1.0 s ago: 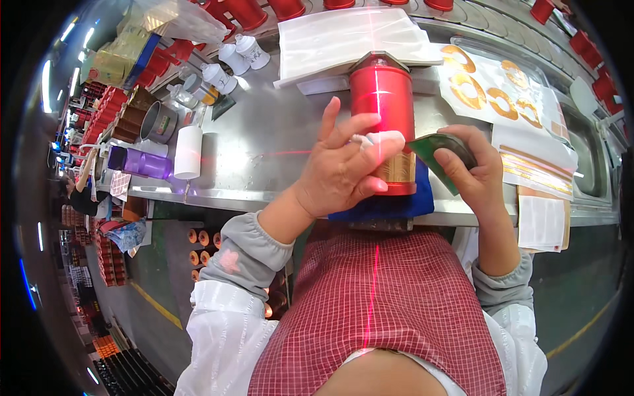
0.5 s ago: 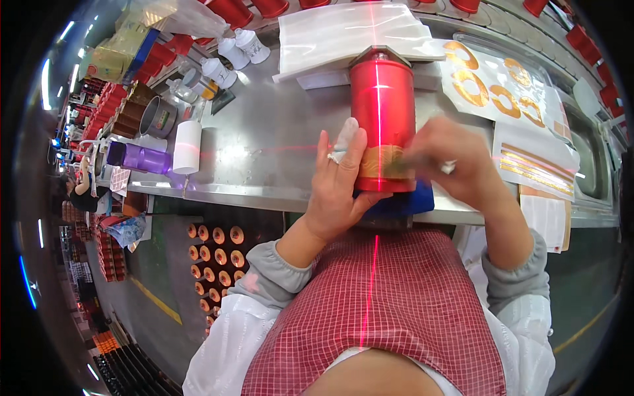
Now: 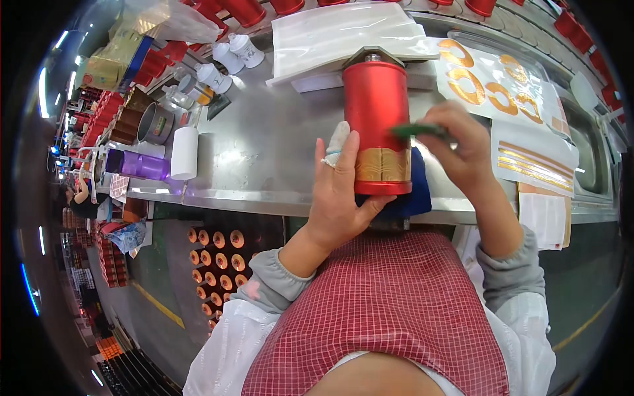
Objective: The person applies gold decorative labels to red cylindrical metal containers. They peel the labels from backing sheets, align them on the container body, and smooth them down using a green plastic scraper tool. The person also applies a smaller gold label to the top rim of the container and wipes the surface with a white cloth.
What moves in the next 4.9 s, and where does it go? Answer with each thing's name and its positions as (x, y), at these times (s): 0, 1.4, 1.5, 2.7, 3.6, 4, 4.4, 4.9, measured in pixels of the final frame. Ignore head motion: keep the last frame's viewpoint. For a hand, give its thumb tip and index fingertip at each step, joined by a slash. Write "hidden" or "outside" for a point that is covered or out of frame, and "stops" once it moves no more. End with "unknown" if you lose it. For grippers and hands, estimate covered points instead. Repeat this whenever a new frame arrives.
green plastic scraper: (420, 132) (413, 146) (412, 195) (411, 190) (414, 184) (427, 155) (470, 227) (505, 283)
left hand: (393, 201)/(352, 136) (388, 201)/(339, 135) (389, 200)/(340, 136) (383, 199)/(341, 139) (383, 197)/(342, 138) (377, 193)/(343, 136) (388, 218)/(396, 200) (490, 267)/(497, 272)
right hand: (416, 169)/(415, 155) (420, 164)/(422, 145) (414, 191)/(414, 174) (415, 193)/(411, 176) (413, 182)/(410, 167) (420, 172)/(415, 153) (465, 234)/(471, 226) (500, 286)/(504, 280)

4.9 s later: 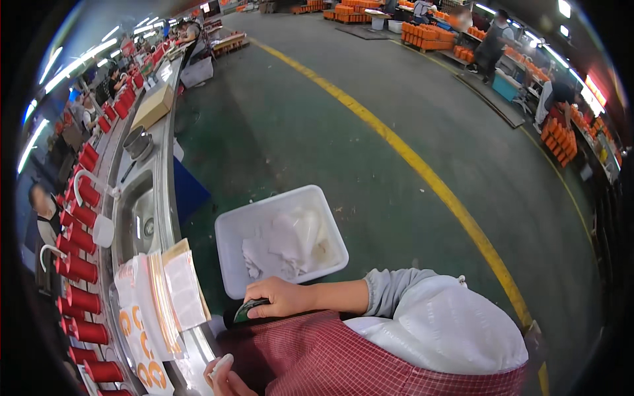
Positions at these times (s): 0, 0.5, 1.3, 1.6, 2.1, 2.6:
green plastic scraper: (250, 310) (251, 322) (241, 338) (239, 338) (236, 346) (243, 353)
left hand: (228, 373)/(229, 362) (244, 347)/(243, 333) (232, 346)/(233, 337) (229, 348)/(230, 339) (229, 355)/(228, 344) (241, 363)/(238, 352)
right hand: (253, 318)/(250, 309) (245, 323)/(244, 317) (290, 325)/(283, 314) (282, 338)/(275, 340) (250, 335)/(249, 344) (250, 297)/(245, 288)

